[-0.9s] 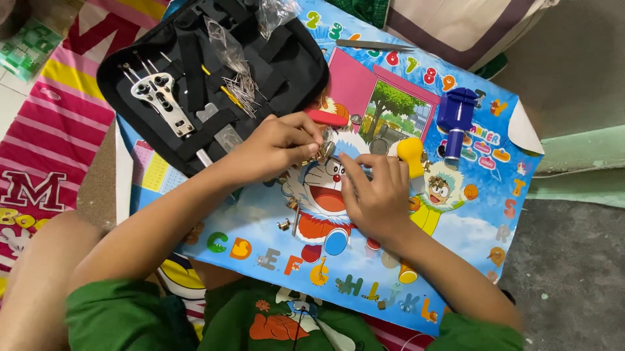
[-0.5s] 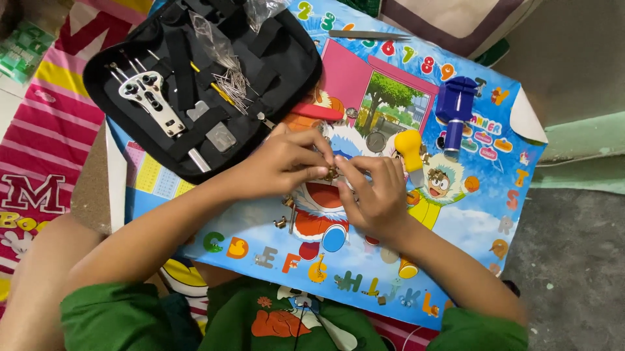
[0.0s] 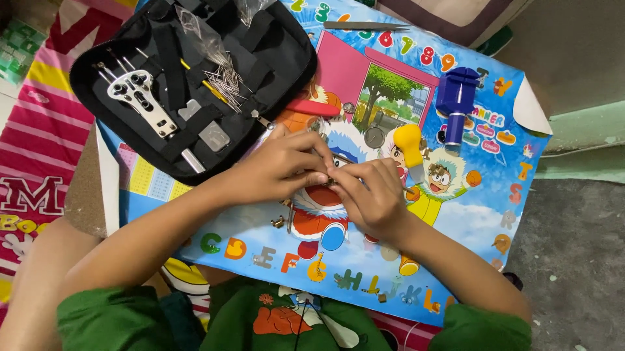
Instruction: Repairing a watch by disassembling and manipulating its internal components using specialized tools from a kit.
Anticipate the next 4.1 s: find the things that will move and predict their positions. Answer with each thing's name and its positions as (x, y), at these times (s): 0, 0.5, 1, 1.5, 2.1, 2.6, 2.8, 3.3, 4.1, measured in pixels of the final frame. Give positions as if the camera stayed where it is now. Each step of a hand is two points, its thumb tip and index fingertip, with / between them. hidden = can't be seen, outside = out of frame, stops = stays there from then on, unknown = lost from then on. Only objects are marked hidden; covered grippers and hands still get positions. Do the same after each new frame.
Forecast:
small gold metal watch with link band: (331, 180) (324, 177) (331, 173) (331, 178) (329, 185) (326, 185) (325, 181) (321, 182) (319, 188)
left hand: (330, 180)/(325, 181) (328, 187)/(322, 180) (323, 179)/(317, 177) (330, 183)/(330, 179) (329, 188)/(328, 189) (331, 191)/(328, 188) (330, 186)/(331, 184) (330, 192)/(333, 183) (330, 201)/(330, 188)
right hand: (335, 182)/(328, 169) (333, 181)/(331, 171) (324, 177)/(333, 176) (332, 178)/(341, 193) (331, 189)/(341, 200) (333, 190)/(343, 203) (333, 183)/(343, 197) (333, 190)/(347, 199) (330, 197)/(342, 201)

